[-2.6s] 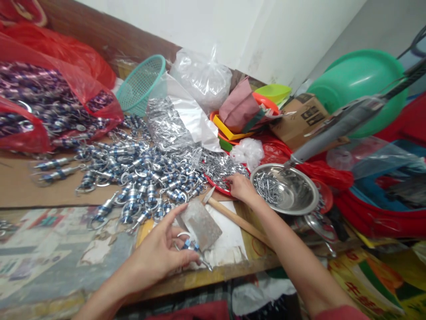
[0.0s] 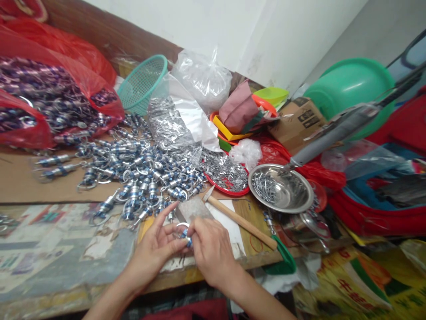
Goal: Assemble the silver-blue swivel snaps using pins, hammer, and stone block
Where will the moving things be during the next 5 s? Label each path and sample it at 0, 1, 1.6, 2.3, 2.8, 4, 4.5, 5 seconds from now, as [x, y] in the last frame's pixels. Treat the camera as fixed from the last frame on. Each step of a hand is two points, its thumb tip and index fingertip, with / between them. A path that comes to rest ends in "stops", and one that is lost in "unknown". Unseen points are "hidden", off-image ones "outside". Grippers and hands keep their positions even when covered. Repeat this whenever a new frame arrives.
wooden-handled hammer: [238, 219] [235, 248] [236, 253] [238, 222] stops
silver-blue swivel snap: [188, 240] [192, 239] [193, 238] [197, 235] [197, 234] [194, 234] stops
left hand: [189, 237]/[176, 202] [193, 235]/[177, 202] [193, 235]/[177, 202] [191, 234]/[195, 234] [192, 235]/[192, 220] [195, 237]/[191, 218] [192, 230]/[184, 208] [191, 230]/[181, 205]
right hand: [194, 233]/[188, 238] [236, 254]/[220, 233] [237, 258]/[220, 236] [227, 182]/[220, 180] [212, 206]/[206, 205] [203, 247]/[195, 241] [226, 179]/[222, 174] [220, 184]/[216, 182]

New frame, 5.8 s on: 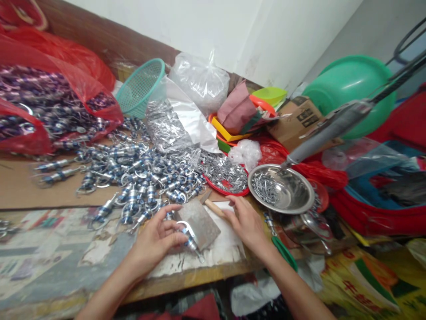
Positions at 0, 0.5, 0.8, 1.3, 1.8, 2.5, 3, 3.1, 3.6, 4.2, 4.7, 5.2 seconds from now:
wooden-handled hammer: [230, 220] [237, 230] [226, 252] [243, 230] [243, 230] [243, 230] [243, 230] [243, 230] [243, 230] [243, 230] [243, 230] [229, 225]
silver-blue swivel snap: [190, 240] [189, 241] [189, 242] [196, 235] [194, 234] [203, 237] [198, 236] [196, 237] [193, 242] stops
left hand: [188, 233]/[180, 208] [188, 234]/[178, 207] [187, 234]/[178, 207] [191, 233]/[192, 232] [193, 235]/[195, 226] [192, 237]/[197, 236] [196, 237]/[197, 237] [199, 244]/[196, 225] [196, 242]/[187, 210] [190, 241]/[182, 207] stops
right hand: [222, 213]/[219, 206] [243, 250]/[232, 226] [237, 262]/[222, 238] [224, 188]/[219, 188] [231, 182]/[225, 180] [202, 246]/[202, 227] [212, 248]/[197, 240] [208, 247]/[197, 239] [224, 182]/[220, 175] [202, 228]/[192, 228] [202, 247]/[184, 237] [224, 221]/[222, 215]

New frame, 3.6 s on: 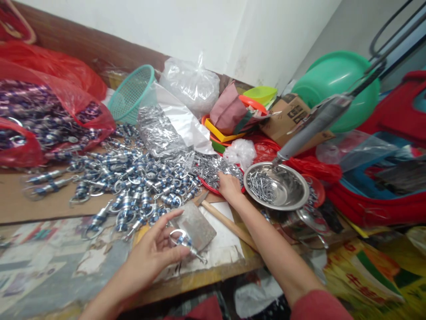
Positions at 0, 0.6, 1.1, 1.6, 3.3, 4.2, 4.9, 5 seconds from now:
wooden-handled hammer: [230, 225] [230, 225] [230, 225] [225, 225] [222, 214] [235, 225] stops
silver-blue swivel snap: [100, 219] [100, 219] [100, 219] [100, 219] [91, 221] [186, 239] [182, 238] [181, 237]
left hand: [191, 245]/[182, 213] [185, 244]/[177, 210] [185, 245]/[178, 211] [186, 245]/[178, 210] [103, 224]/[98, 219] [185, 238]/[183, 227] [186, 241]/[187, 233] [185, 240]/[184, 226]
right hand: [220, 183]/[216, 176] [197, 230]/[186, 231] [198, 249]/[179, 240] [221, 221]/[219, 216] [223, 196]/[220, 194] [214, 190]/[210, 185] [190, 237]/[185, 231] [191, 236]/[186, 233]

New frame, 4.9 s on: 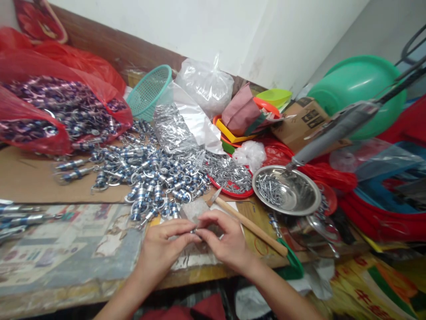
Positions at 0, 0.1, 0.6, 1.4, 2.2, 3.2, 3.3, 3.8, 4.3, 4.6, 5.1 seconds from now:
wooden-handled hammer: [246, 223] [246, 223] [246, 223] [246, 223] [246, 223] [246, 223] [246, 223] [236, 216] [238, 227] [236, 238] [250, 238]
silver-blue swivel snap: [195, 230] [194, 230] [196, 232] [201, 233] [198, 238] [194, 238] [193, 238] [194, 237] [194, 238] [194, 238] [199, 236]
left hand: [197, 234]/[198, 227] [196, 233]/[195, 220] [194, 234]/[193, 221] [195, 234]/[198, 235] [195, 233]/[187, 209] [193, 233]/[187, 203] [193, 234]/[187, 203] [193, 233]/[187, 203] [193, 234]/[187, 203] [194, 233]/[187, 202] [193, 230]/[195, 230]
right hand: [201, 231]/[197, 225] [202, 230]/[198, 227] [206, 232]/[204, 227] [212, 246]/[198, 244] [219, 208]/[213, 204] [202, 230]/[197, 236] [198, 228]/[191, 231] [232, 213]/[230, 208] [245, 242]/[233, 222] [245, 253]/[226, 235] [235, 199]/[230, 196]

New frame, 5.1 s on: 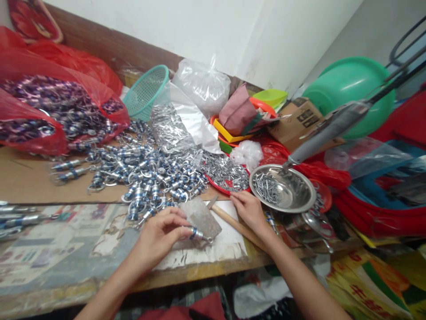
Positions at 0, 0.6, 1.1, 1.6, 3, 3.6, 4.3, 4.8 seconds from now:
wooden-handled hammer: [240, 227] [240, 227] [240, 227] [240, 227] [240, 227] [240, 227] [235, 225] [230, 211]
left hand: [191, 228]/[193, 228] [190, 229]/[195, 224] [191, 229]/[193, 212] [192, 231]/[194, 232] [189, 233]/[185, 203] [190, 232]/[186, 204] [190, 232]/[184, 202] [190, 232]/[189, 221]
right hand: [232, 198]/[227, 195] [228, 181]/[223, 180] [198, 226]/[190, 225] [208, 242]/[194, 237] [206, 210]/[200, 211] [206, 234]/[189, 230] [237, 239]/[227, 219] [226, 217]/[222, 203]

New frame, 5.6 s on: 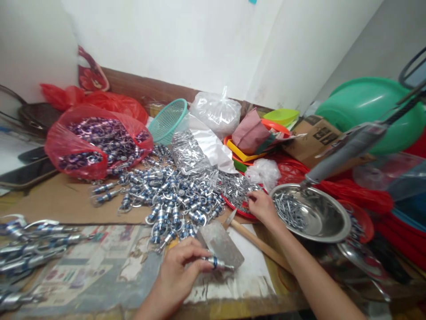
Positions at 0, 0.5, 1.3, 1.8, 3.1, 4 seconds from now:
silver-blue swivel snap: [215, 262] [206, 258] [209, 266] [215, 264] stops
left hand: [209, 261]/[214, 261] [210, 267]/[211, 252] [213, 272]/[207, 246] [215, 256]/[204, 227] [212, 258]/[203, 225] [212, 258]/[202, 225]
right hand: [248, 201]/[243, 198] [213, 266]/[209, 267] [219, 277]/[212, 270] [251, 207]/[243, 200] [216, 251]/[209, 248] [208, 250]/[204, 248]

